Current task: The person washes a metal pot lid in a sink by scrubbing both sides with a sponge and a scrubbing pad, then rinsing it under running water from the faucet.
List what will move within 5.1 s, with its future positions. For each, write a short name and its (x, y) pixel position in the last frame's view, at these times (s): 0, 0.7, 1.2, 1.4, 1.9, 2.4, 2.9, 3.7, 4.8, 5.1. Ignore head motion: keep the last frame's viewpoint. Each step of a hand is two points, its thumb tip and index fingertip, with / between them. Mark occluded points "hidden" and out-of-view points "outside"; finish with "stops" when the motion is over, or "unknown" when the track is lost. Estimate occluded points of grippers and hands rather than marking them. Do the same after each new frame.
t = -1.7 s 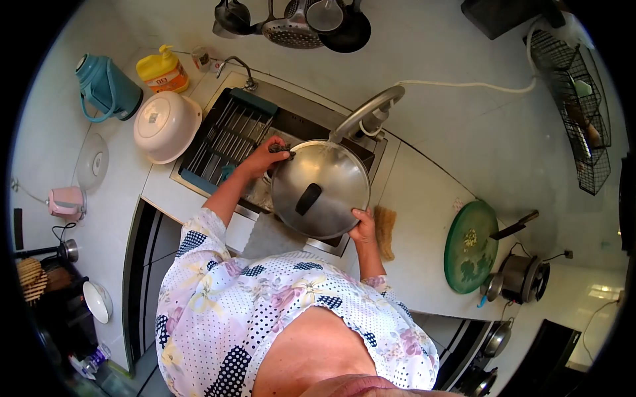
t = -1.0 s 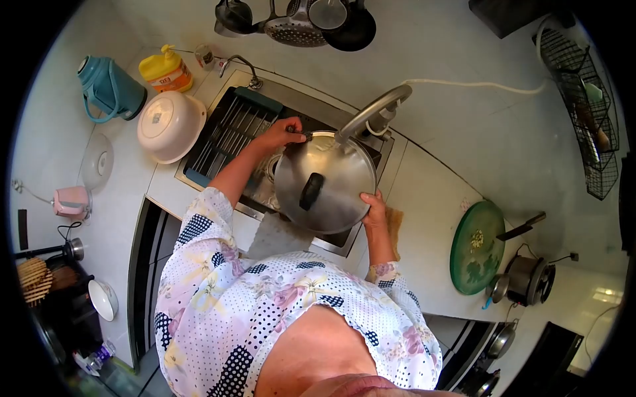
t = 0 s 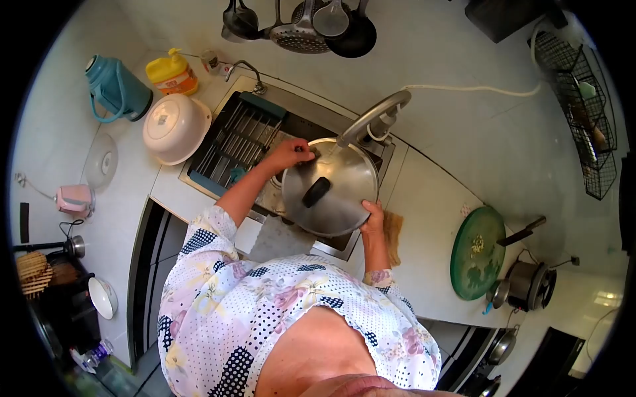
steel pot lid with black handle: (330, 188) (330, 190) (330, 192) (328, 193) (333, 193) (331, 192) (337, 192) (313, 171) (319, 184) (329, 187)
left hand: (311, 157)/(305, 156) (303, 159)/(293, 158) (308, 160)/(306, 157) (304, 158)/(302, 156) (308, 161)/(305, 160) (307, 154)/(303, 155) (305, 153)/(302, 154) (359, 183)/(359, 178) (346, 181)/(343, 178) (345, 171)/(340, 168)
right hand: (365, 203)/(361, 188) (366, 207)/(362, 192) (370, 206)/(365, 191) (368, 206)/(364, 192) (370, 208)/(368, 194) (368, 208)/(365, 194) (376, 210)/(374, 196) (346, 190)/(347, 178) (340, 195)/(338, 184) (329, 193)/(331, 185)

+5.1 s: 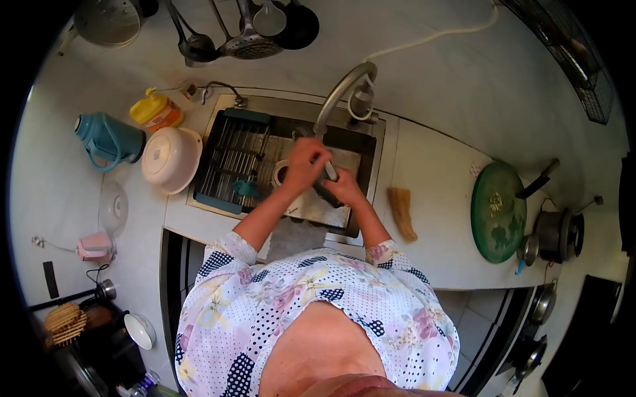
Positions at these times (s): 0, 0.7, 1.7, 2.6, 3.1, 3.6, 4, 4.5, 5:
steel pot lid with black handle: (321, 177) (317, 185) (321, 183) (325, 167) (328, 164) (316, 170) (319, 173) (317, 172) (314, 169)
left hand: (329, 157)/(323, 155) (308, 141)/(303, 141) (307, 134)/(305, 144) (306, 135)/(303, 143) (293, 125)/(293, 134) (309, 139)/(307, 145) (313, 141)/(306, 145) (289, 125)/(289, 135) (301, 138)/(298, 145)
right hand: (322, 183)/(323, 174) (329, 197)/(330, 190) (336, 198)/(337, 189) (338, 175)/(354, 176) (355, 174)/(368, 176) (320, 178)/(331, 172) (325, 179)/(336, 174) (337, 179)/(353, 180) (324, 181)/(340, 179)

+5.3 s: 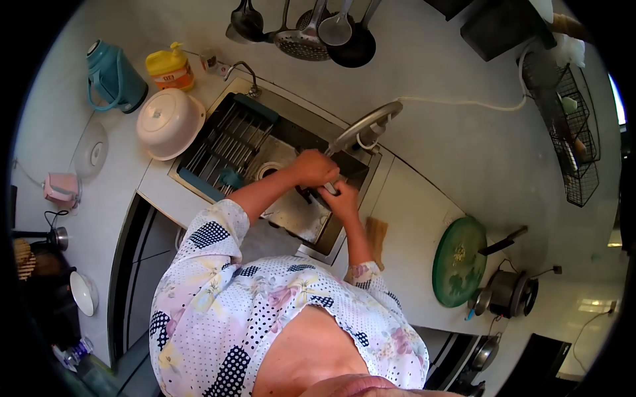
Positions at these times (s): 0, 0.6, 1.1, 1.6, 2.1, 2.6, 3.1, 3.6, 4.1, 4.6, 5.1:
left hand: (332, 171)/(324, 172) (318, 143)/(310, 150) (324, 149)/(318, 150) (340, 183)/(351, 177) (322, 161)/(329, 152) (341, 174)/(340, 170) (339, 176)/(331, 175) (334, 179)/(330, 177) (314, 175)/(318, 161) (309, 183)/(309, 173) (312, 183)/(312, 177)
right hand: (321, 189)/(334, 190) (332, 189)/(344, 182) (325, 186)/(335, 182) (328, 181)/(336, 179) (325, 179)/(333, 178) (315, 183)/(324, 174) (314, 194)/(320, 190) stops

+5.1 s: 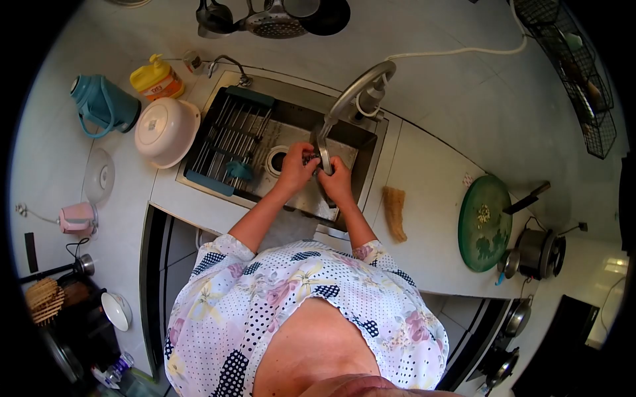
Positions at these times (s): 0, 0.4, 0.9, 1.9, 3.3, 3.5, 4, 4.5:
steel pot lid with black handle: (321, 161) (320, 157) (320, 153) (324, 168) (320, 175) (323, 175) (313, 162) (318, 163)
left hand: (315, 160)/(314, 154) (317, 161)/(314, 156) (321, 153)/(320, 150) (324, 155)/(323, 150) (334, 147)/(327, 149) (333, 156)/(330, 154) (306, 122)/(300, 127) (318, 131)/(311, 135)
right hand: (319, 169)/(325, 165) (316, 165)/(324, 163) (318, 161)/(323, 158) (321, 166)/(327, 164) (320, 178)/(325, 171) (323, 178)/(329, 174) (330, 162)/(341, 158) (326, 161)/(337, 158)

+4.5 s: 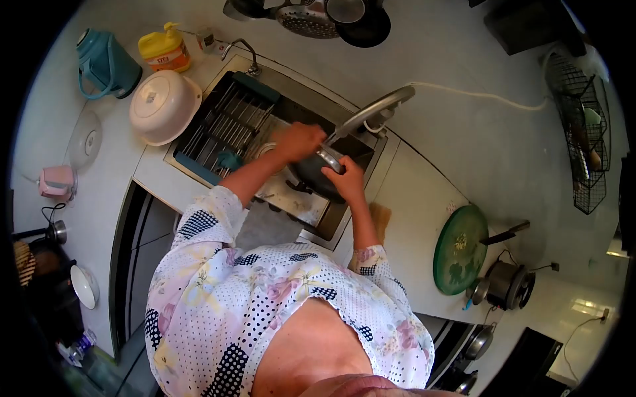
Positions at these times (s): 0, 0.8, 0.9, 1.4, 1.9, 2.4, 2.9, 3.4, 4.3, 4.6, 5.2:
steel pot lid with black handle: (317, 171) (316, 155) (316, 155) (318, 156) (317, 161) (320, 164) (323, 156) (324, 159) (336, 145) (318, 156) (322, 167)
small dark scrubbing pad: hidden hidden hidden hidden hidden hidden hidden (309, 131) (334, 165) (348, 171) (326, 173)
left hand: (323, 138)/(315, 141) (278, 110)/(277, 118) (282, 107)/(279, 116) (291, 107)/(287, 110) (331, 151)/(338, 134) (336, 153)/(347, 135) (345, 171)/(351, 147) (309, 136)/(310, 125) (327, 176)/(334, 162) (339, 177)/(349, 163) (313, 165)/(323, 150)
right hand: (325, 170)/(336, 169) (353, 173)/(351, 162) (352, 168)/(349, 159) (349, 176)/(345, 163) (335, 161)/(335, 154) (336, 175)/(335, 170) (342, 173)/(343, 164) (344, 181)/(346, 171) (351, 172)/(352, 158) (354, 168)/(349, 158) (334, 179)/(337, 170)

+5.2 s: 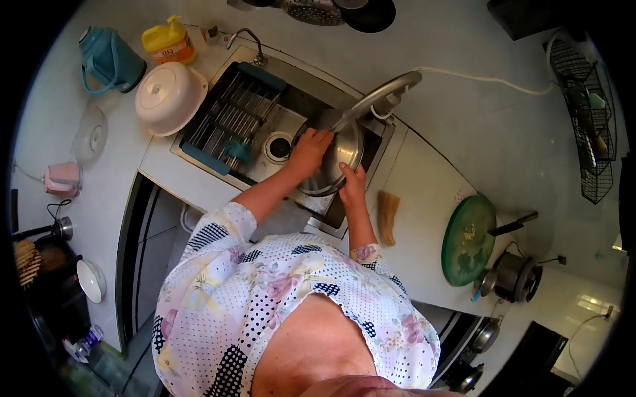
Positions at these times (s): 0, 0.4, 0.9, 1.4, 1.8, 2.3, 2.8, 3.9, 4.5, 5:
steel pot lid with black handle: (329, 152) (340, 145) (336, 131) (315, 144) (323, 139) (322, 151) (306, 152) (318, 158) (319, 157) (331, 150)
small dark scrubbing pad: (333, 157) (320, 159) (314, 162) (327, 151) (319, 170) (301, 152) (322, 168) (282, 134) (289, 123) (304, 143)
left hand: (320, 150)/(331, 135) (314, 165)/(319, 153) (306, 169)/(310, 157) (318, 166)/(329, 154) (309, 178)/(320, 167) (299, 166)/(306, 154) (313, 181)/(322, 170) (281, 143)/(281, 133) (284, 133)/(290, 123) (297, 147)/(300, 133)
right hand: (342, 164)/(344, 155) (357, 160)/(359, 151) (364, 143)/(356, 136) (344, 150)/(339, 144) (360, 150)/(350, 143) (350, 157)/(344, 154) (340, 162)/(335, 159) (360, 167)/(351, 160) (366, 163)/(355, 156) (369, 159)/(358, 151)

